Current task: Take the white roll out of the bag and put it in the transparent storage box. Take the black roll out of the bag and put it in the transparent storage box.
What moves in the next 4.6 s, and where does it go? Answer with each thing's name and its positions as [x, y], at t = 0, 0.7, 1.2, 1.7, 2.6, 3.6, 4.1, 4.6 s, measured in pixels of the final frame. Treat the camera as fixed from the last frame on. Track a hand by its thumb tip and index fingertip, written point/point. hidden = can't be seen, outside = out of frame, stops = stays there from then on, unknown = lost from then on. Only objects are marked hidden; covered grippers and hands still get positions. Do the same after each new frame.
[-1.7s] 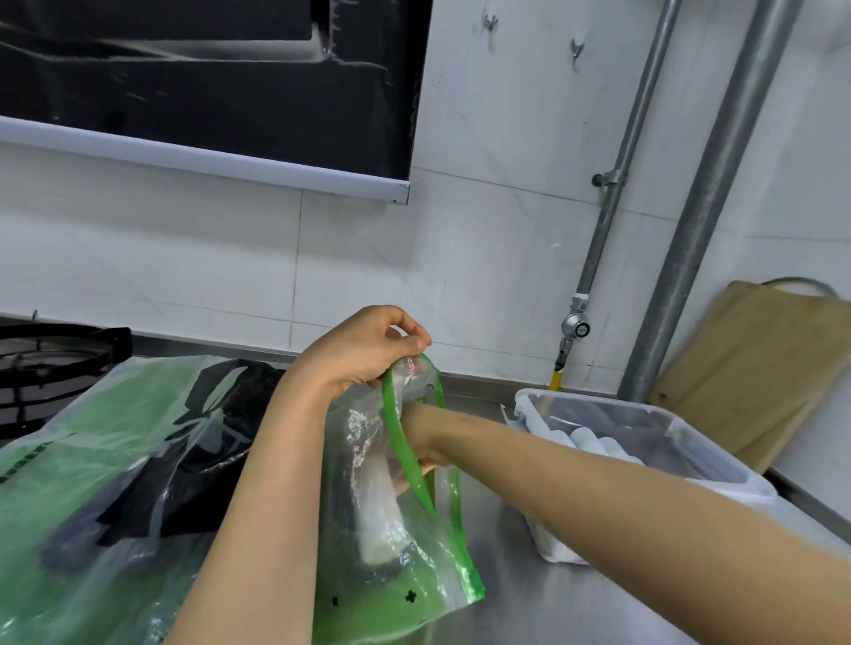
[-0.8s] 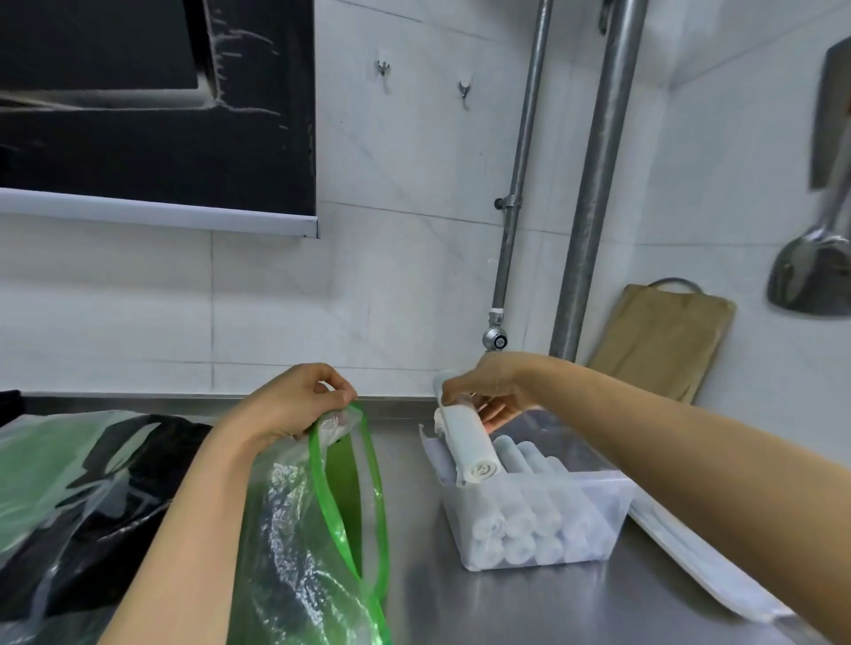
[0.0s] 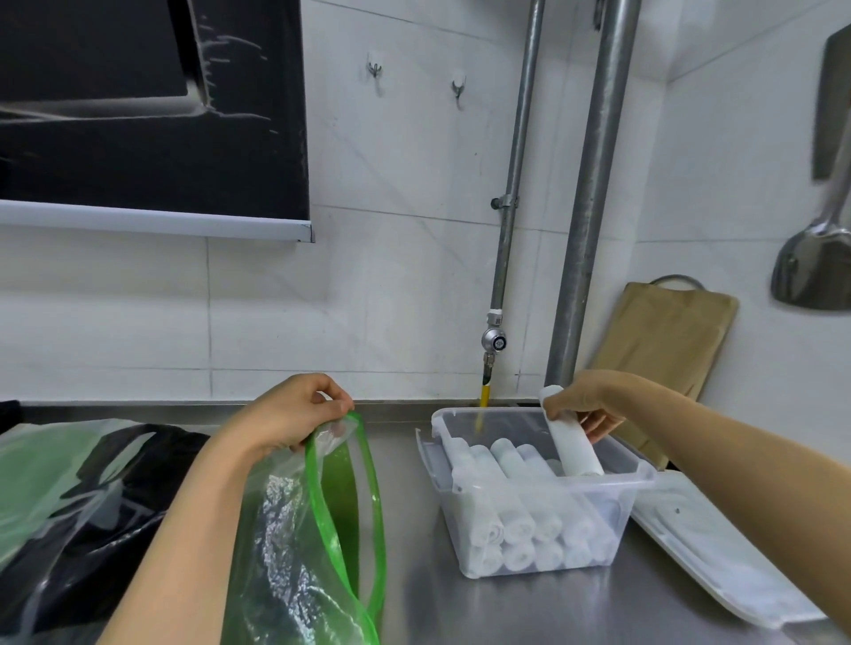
green and clear plastic zip bag: [173, 543] [169, 544] [170, 546] [171, 546] [155, 553] [98, 592] [97, 595] [101, 587]
white roll: [572, 443] [573, 470] [576, 484] [577, 485] [566, 468] stops
black roll: hidden hidden hidden hidden [250, 555] [250, 555] [259, 554] [268, 553]
left hand: [352, 399]/[354, 405] [350, 397]/[353, 404] [351, 396]/[354, 404] [349, 394]/[352, 402] [332, 380]/[336, 387] [326, 372]/[329, 377] stops
right hand: [545, 419]/[561, 413] [549, 455]/[563, 448] [557, 466]/[563, 452] [570, 475]/[570, 450] [470, 403]/[473, 404] [310, 502]/[307, 489] unknown

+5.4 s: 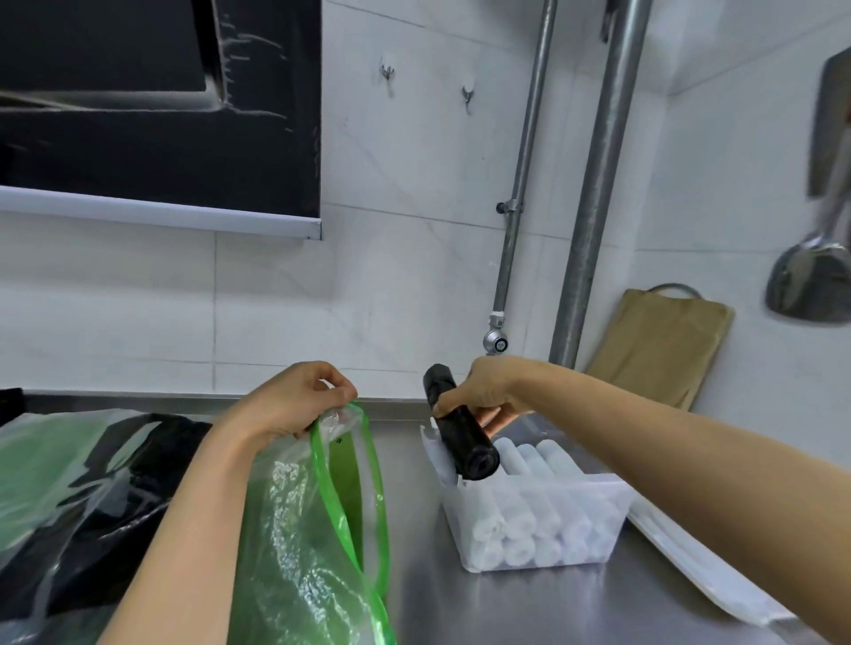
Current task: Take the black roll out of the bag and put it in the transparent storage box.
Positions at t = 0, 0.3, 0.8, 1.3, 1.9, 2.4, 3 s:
green and clear plastic zip bag: [173, 536] [181, 528] [179, 528] [177, 532] [176, 546] stops
black roll: [460, 423] [493, 422] [482, 433] [479, 447] [477, 459] [481, 466] [482, 465]
right hand: [438, 413]/[458, 411] [468, 415]/[482, 410] [458, 432]/[477, 428] [460, 399]/[480, 420] [453, 410]/[467, 416] [458, 419]/[476, 420] [452, 425]/[476, 424]

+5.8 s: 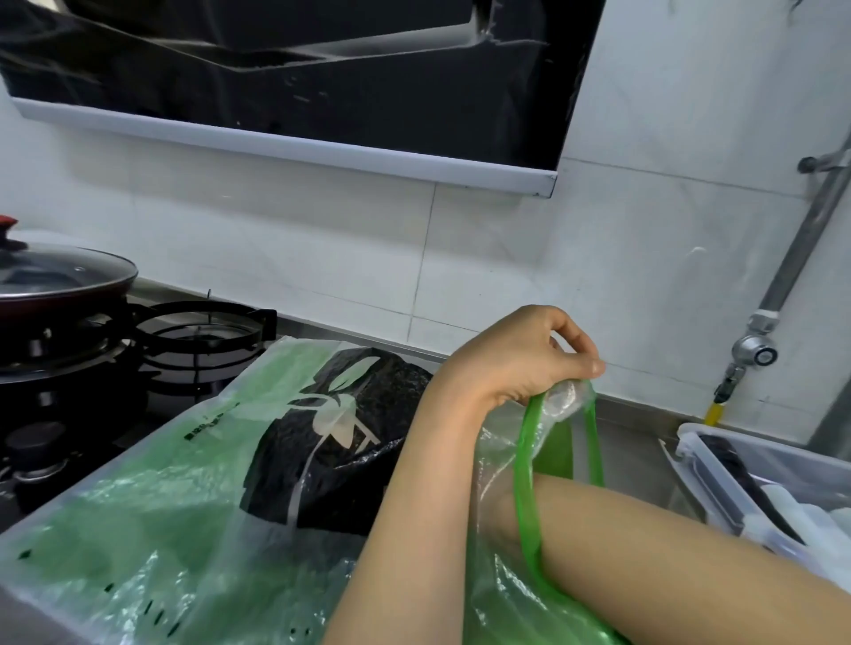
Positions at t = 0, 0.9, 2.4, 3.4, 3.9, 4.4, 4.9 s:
green and clear plastic zip bag: [326, 512] [373, 503] [378, 503] [400, 504] [409, 495] [412, 491] [413, 489]
black roll: hidden hidden [584, 553] [848, 600] outside outside outside
left hand: [603, 362]/[592, 355] [584, 370]/[578, 366] [576, 363]/[576, 362] [582, 367]/[579, 368] [586, 369]/[583, 371] [590, 375]/[584, 377] [590, 379]/[585, 379]

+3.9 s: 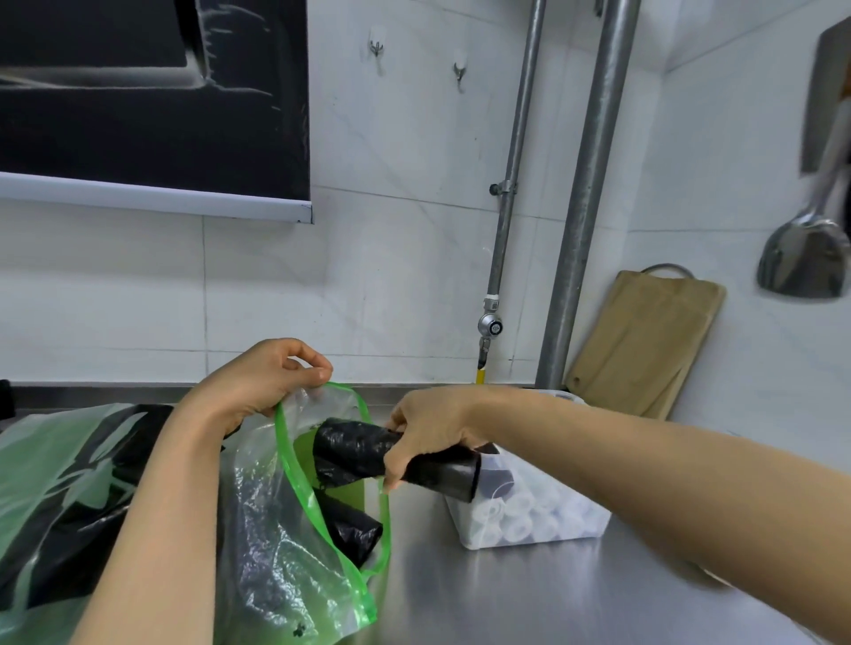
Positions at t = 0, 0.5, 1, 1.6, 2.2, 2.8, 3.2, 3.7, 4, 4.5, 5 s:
green and clear plastic zip bag: [170, 529] [173, 524] [175, 522] [178, 526] [177, 527] [174, 530] [172, 529] [165, 532] [155, 537] [137, 547] [119, 559]
black roll: [396, 459] [460, 371] [491, 387] [513, 424] [513, 439] stops
right hand: [387, 482]/[385, 460] [475, 384]/[445, 368] [510, 383]/[473, 375] [498, 417]/[491, 405] [510, 425]/[500, 415] [495, 436]/[500, 419] [502, 400]/[500, 403] [444, 386]/[439, 384] [399, 399]/[391, 399] [330, 465]/[337, 469] [322, 512]/[343, 508]

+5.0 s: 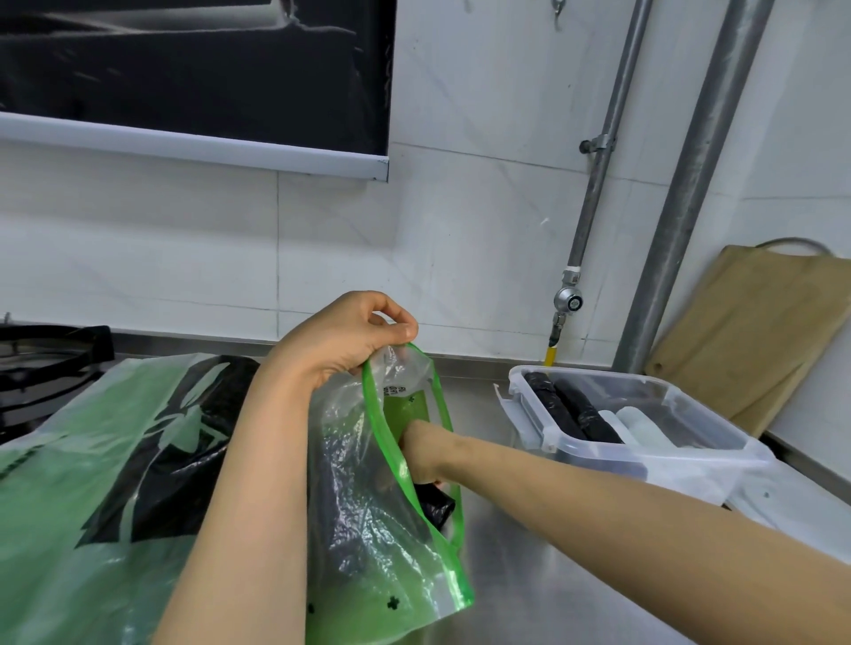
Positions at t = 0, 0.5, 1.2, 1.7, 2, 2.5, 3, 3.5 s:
green and clear plastic zip bag: [213, 505] [221, 500] [262, 478] [275, 465] [275, 466] stops
black roll: [422, 499] [427, 502] [519, 402] [633, 372] [658, 388] [639, 410] [631, 418] [631, 417]
left hand: [415, 327]/[416, 327] [423, 331]/[422, 332] [425, 342]/[422, 345] [429, 345]/[427, 348] stops
right hand: [393, 479]/[413, 478] [392, 477]/[421, 487] [477, 406]/[502, 407] [581, 371]/[608, 374] [601, 373]/[629, 383] [593, 398]/[618, 402] [609, 404]/[625, 411] [602, 404]/[636, 420]

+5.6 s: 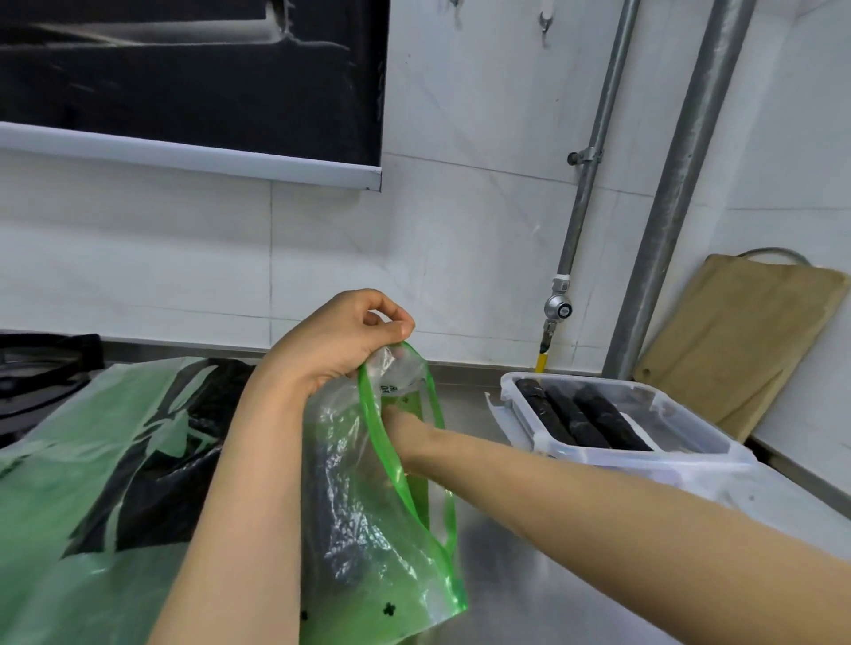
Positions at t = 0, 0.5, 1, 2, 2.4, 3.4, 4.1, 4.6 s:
green and clear plastic zip bag: [206, 505] [196, 517] [204, 511] [261, 477] [266, 470] [277, 477] [272, 481] [274, 485]
black roll: [342, 521] [352, 508] [359, 499] [561, 400] [651, 383] [645, 411] [642, 423] [634, 427]
left hand: [411, 323]/[412, 325] [414, 323]/[416, 325] [416, 327]/[416, 328] [431, 345]/[431, 350] [432, 347]/[431, 350] stops

